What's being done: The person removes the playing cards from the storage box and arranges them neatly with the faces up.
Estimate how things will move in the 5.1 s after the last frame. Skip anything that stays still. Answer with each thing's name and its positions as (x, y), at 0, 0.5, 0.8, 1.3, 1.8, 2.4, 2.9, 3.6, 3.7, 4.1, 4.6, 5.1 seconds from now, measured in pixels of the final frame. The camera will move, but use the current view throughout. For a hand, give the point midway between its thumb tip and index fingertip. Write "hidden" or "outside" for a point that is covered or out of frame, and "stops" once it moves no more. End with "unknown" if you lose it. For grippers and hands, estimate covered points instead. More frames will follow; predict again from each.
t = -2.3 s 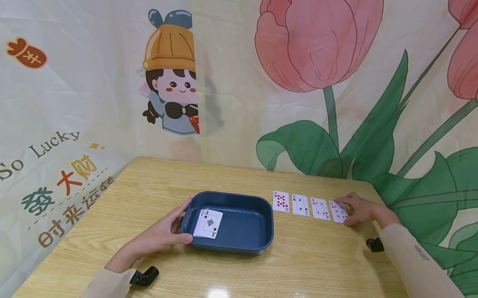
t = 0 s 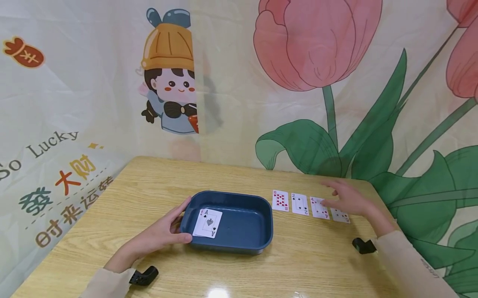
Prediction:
ace of spades card: (210, 223) (210, 223) (210, 223) (210, 223) (209, 222) (211, 221) (214, 218) (242, 208) (248, 206) (301, 200) (345, 207) (362, 214)
right hand: (305, 192) (253, 187) (223, 195) (198, 216) (197, 220) (198, 218) (200, 217) (227, 208) (235, 205) (284, 198) (326, 206) (345, 213)

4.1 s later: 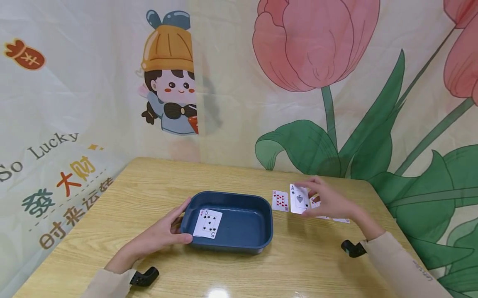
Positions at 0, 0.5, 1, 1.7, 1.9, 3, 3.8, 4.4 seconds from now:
ace of spades card: (300, 199) (344, 207) (361, 213) stops
right hand: (284, 198) (326, 206) (344, 212) (343, 213) (342, 212) (343, 212) (344, 212) (317, 192)

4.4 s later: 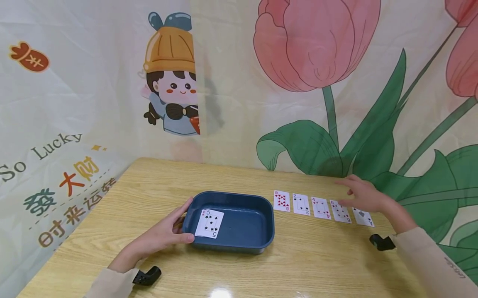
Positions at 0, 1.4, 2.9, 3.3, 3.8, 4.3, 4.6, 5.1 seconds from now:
five of spades card: (211, 223) (211, 223) (211, 222) (219, 216) (265, 213) (293, 222) (291, 232) (285, 236)
right hand: (319, 192) (201, 216) (200, 220) (209, 215) (253, 212) (279, 221) (278, 229) (272, 233)

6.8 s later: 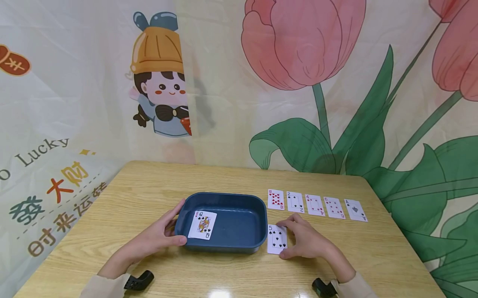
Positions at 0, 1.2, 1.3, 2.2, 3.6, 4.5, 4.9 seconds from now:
queen of spades card: (204, 225) (204, 225) (204, 225) (204, 225) (204, 225) (208, 222) (227, 217)
right hand: (264, 237) (265, 234) (266, 233) (220, 201) (192, 222) (197, 219) (216, 215)

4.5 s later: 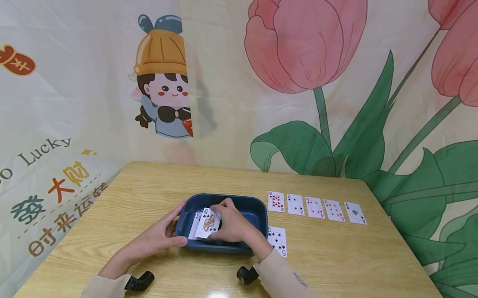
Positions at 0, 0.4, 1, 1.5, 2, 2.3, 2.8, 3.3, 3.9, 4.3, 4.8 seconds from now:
queen of spades card: (209, 223) (229, 218) (284, 224) (300, 238) (300, 241) stops
right hand: (198, 220) (217, 216) (269, 222) (284, 235) (284, 239) stops

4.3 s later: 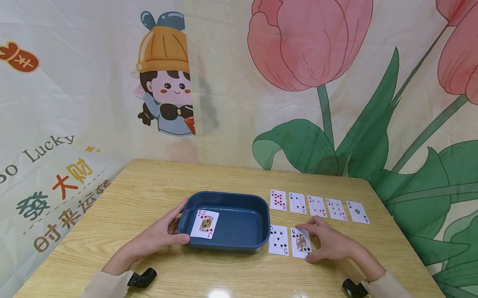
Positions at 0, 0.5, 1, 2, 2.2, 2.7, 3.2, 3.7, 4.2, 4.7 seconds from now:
right hand: (286, 240) (286, 240) (285, 238) (222, 208) (210, 211) (196, 219) (197, 222) (198, 222) (199, 220) (205, 217)

